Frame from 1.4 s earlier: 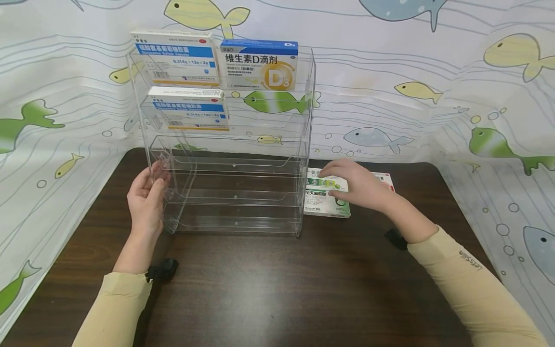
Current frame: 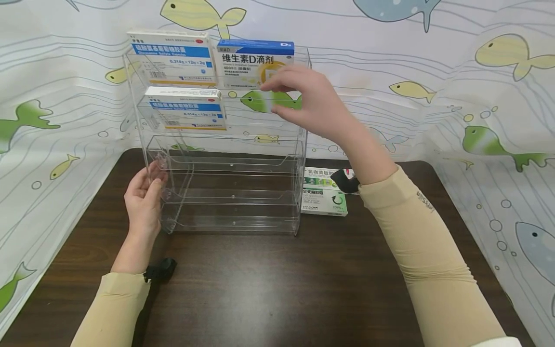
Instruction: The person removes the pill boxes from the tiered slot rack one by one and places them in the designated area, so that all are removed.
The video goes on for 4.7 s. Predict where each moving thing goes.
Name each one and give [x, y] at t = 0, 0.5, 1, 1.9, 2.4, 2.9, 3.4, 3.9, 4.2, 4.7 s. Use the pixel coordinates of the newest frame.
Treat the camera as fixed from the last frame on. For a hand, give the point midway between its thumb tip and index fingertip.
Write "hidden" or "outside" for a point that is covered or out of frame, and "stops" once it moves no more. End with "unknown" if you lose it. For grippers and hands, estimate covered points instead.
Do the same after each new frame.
white and blue glucosamine capsule box: [186, 109] [186, 109] [186, 109] [182, 110] [180, 110] [191, 106] [209, 95] [242, 103] [269, 112] [324, 130]
right hand: [263, 97] [228, 84] [209, 90] [199, 93] [197, 96] [205, 87] [225, 71] [267, 76] [303, 86] [358, 107]

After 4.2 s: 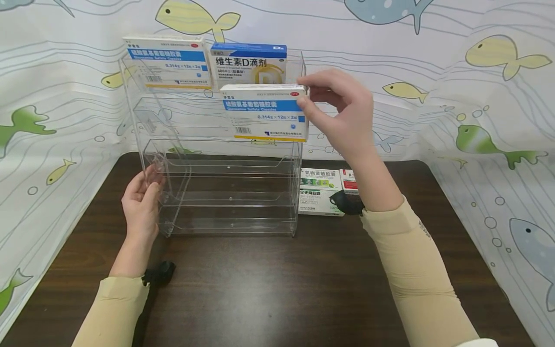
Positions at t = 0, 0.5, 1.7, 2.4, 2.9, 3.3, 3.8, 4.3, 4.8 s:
white and blue glucosamine capsule box: [265, 114] [319, 131] [371, 190] [375, 205] [372, 208] stops
right hand: [296, 88] [352, 108] [394, 174] [396, 192] [392, 196] [389, 199] [390, 200] [376, 210] [375, 220]

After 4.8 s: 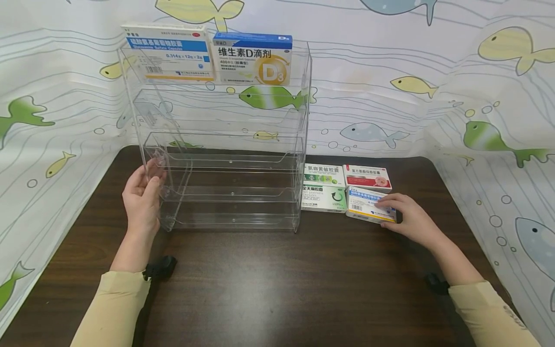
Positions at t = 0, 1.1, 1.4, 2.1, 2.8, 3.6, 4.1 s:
right hand: [378, 218] [378, 214] [378, 213] [376, 212] [361, 185] [342, 116] [330, 71]

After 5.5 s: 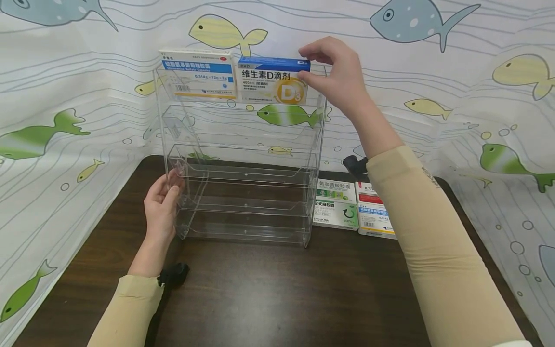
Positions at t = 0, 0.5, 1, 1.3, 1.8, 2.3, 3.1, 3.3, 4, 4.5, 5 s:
blue, white and orange vitamin D box: [274, 81] [274, 81] [273, 81] [271, 74] [268, 49] [277, 69] [304, 124] [312, 137] [340, 177] [358, 206] [353, 226]
right hand: [295, 60] [291, 65] [290, 65] [290, 58] [292, 35] [301, 53] [328, 109] [336, 123] [363, 168] [380, 197] [371, 217]

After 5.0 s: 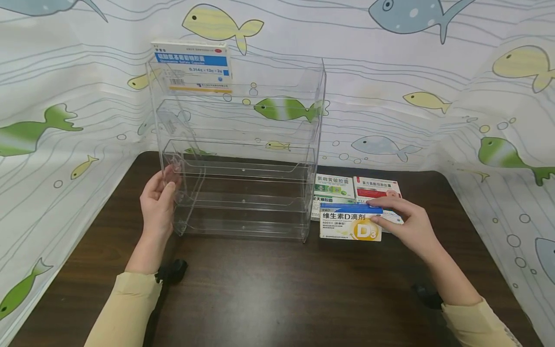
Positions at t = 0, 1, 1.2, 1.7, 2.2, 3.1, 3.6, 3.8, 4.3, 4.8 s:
blue, white and orange vitamin D box: [351, 222] [336, 240] [336, 240] [336, 239] [335, 240] [335, 238] stops
right hand: [369, 212] [349, 232] [349, 233] [349, 232] [349, 233] [341, 251] [341, 247] stops

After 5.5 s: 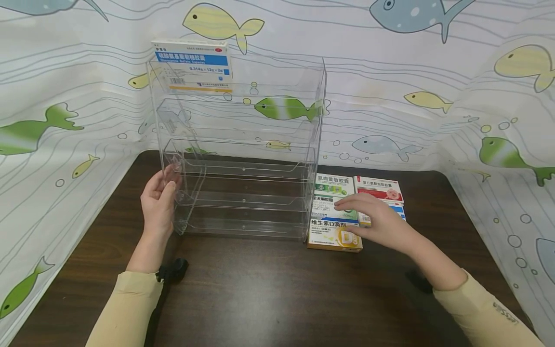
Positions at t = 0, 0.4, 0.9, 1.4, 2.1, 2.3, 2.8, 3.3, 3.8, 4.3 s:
right hand: [338, 222] [334, 194] [307, 154] [266, 114] [234, 67] [228, 63] [227, 61] [225, 57] [222, 53] [217, 58]

